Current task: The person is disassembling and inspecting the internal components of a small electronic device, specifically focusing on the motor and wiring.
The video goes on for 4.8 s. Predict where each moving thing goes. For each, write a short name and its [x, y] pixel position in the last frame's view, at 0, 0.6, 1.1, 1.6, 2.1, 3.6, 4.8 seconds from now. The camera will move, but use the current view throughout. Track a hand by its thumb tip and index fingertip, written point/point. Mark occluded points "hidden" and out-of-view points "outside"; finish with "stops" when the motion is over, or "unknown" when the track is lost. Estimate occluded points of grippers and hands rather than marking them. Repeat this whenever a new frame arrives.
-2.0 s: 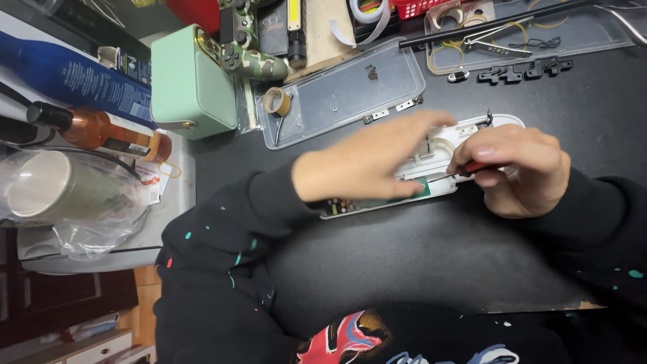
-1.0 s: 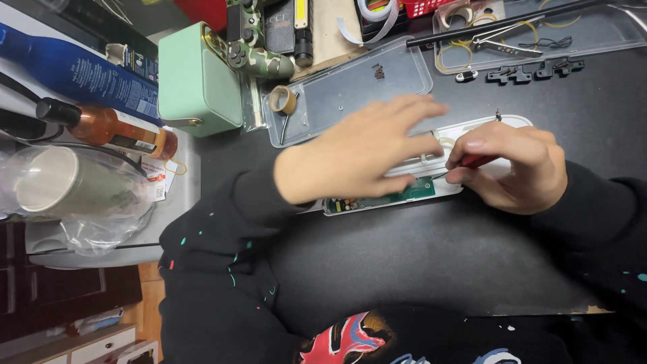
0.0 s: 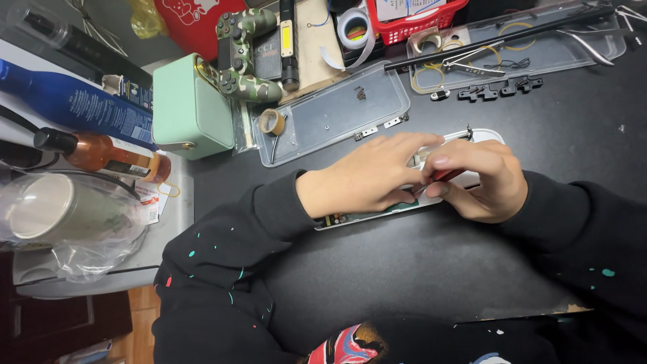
right hand: [426, 187]/[441, 160] [429, 182]/[434, 149] [434, 178]/[436, 142] [432, 179]/[435, 142] [431, 186]/[445, 158] [437, 184]/[449, 173] [418, 178]/[420, 146]

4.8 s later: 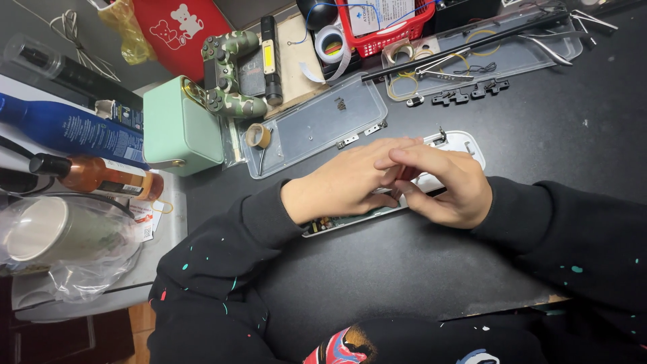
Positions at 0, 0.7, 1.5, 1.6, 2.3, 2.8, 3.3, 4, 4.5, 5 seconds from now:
red-handled screwdriver: [405, 176] [405, 181] [405, 180] [406, 182] [402, 185] [407, 181] [402, 189] [407, 186] [411, 186] [401, 189]
left hand: [398, 202]/[388, 189] [396, 202]/[396, 191] [395, 205]/[391, 186] [394, 202]/[390, 187] [398, 203]/[393, 187] [393, 201]/[397, 182] [398, 206]/[394, 193] [395, 202]/[411, 170] [395, 202]/[392, 187] [388, 201]/[397, 186]
right hand: [390, 181]/[386, 150] [389, 190]/[389, 162] [391, 185]/[390, 160] [395, 186]/[392, 164] [388, 189]/[386, 169] [393, 185]/[390, 153] [392, 200]/[397, 173] [394, 189]/[394, 143] [401, 191]/[392, 170] [388, 195]/[386, 168]

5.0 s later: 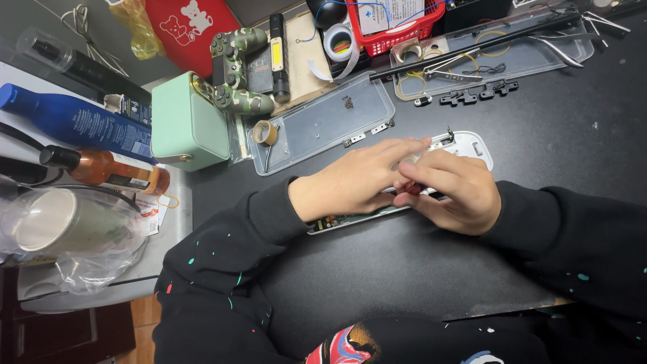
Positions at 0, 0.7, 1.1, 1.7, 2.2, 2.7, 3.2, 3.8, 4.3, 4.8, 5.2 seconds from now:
left hand: [396, 201]/[405, 186] [399, 203]/[419, 169] [401, 203]/[413, 179] [398, 203]/[410, 186] [396, 201]/[416, 175] [396, 205]/[414, 187] [384, 195]/[407, 184] [386, 195]/[403, 192] [383, 195]/[398, 189] [386, 195]/[395, 191] [386, 193]/[409, 185]
right hand: [396, 195]/[396, 167] [402, 192]/[396, 178] [407, 193]/[408, 177] [401, 196]/[399, 184] [406, 197]/[400, 174] [400, 196]/[401, 172] [414, 183]/[412, 156] [402, 198]/[402, 182] [408, 189]/[406, 171] [407, 188]/[409, 165] [404, 196]/[404, 177]

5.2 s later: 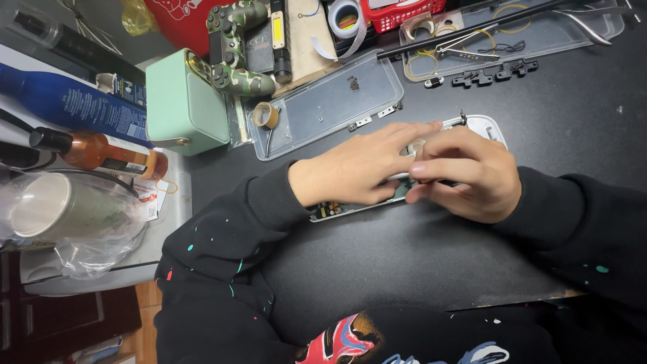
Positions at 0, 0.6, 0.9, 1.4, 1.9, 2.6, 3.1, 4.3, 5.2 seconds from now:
red-handled screwdriver: [424, 181] [435, 164] [435, 156] [426, 186] [408, 199] [399, 202] [432, 215] [452, 175] [443, 176]
left hand: [393, 180]/[417, 172] [396, 178]/[429, 153] [395, 179]/[426, 148] [403, 176]/[412, 161] [392, 192]/[397, 129] [385, 185]/[395, 137] [395, 190]/[397, 135] [412, 174]/[404, 180] [407, 174]/[410, 185]
right hand: [413, 183]/[415, 164] [436, 164]/[435, 147] [437, 157]/[433, 141] [432, 179]/[401, 182] [424, 184]/[433, 189] [420, 181]/[413, 188] [442, 207]/[408, 214] [437, 196]/[443, 160] [428, 196]/[432, 164]

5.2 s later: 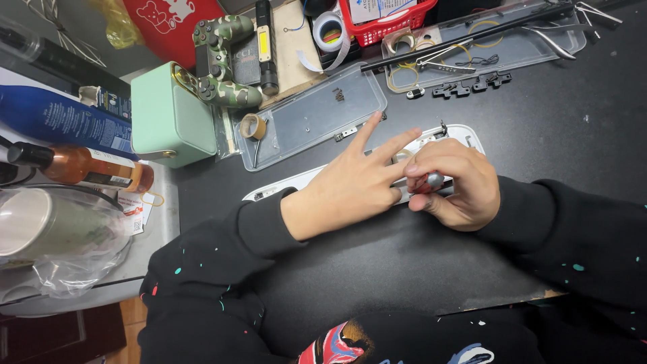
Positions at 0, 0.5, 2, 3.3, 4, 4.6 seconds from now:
red-handled screwdriver: [425, 184] [424, 183] [414, 176] [406, 187] [401, 191] [405, 193]
left hand: [392, 181]/[396, 193] [401, 179]/[404, 183] [380, 193]/[388, 183] [378, 191]/[388, 180] [380, 193]/[401, 181] [380, 191]/[400, 182]
right hand: [411, 203]/[414, 173] [411, 202]/[414, 172] [403, 195]/[404, 155] [405, 194]/[404, 180] [396, 194]/[395, 184] [398, 196]/[392, 177]

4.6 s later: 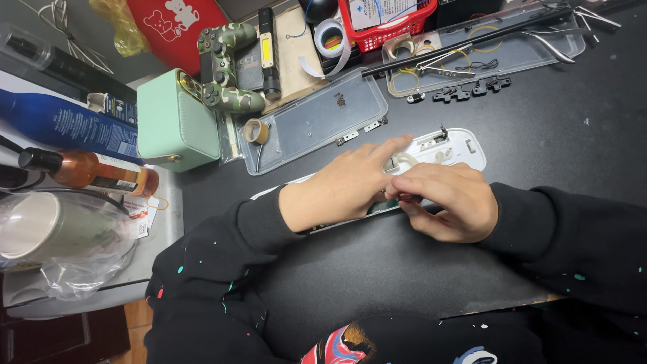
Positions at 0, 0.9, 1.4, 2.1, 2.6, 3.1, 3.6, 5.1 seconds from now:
red-handled screwdriver: [405, 197] [403, 201] [407, 195] [415, 192] [421, 194] [421, 193] [422, 189] [422, 186]
left hand: [381, 195]/[402, 186] [382, 195]/[396, 190] [381, 195]/[406, 181] [384, 194]/[413, 167] [391, 197]/[414, 181] [397, 194]/[407, 189] [398, 193]/[398, 191] [402, 189]/[401, 191]
right hand: [398, 200]/[392, 181] [394, 209]/[397, 204] [404, 199]/[398, 181] [412, 196]/[405, 176] [416, 198]/[405, 176] [417, 198]/[404, 174] [417, 194]/[404, 170] [417, 193]/[402, 165]

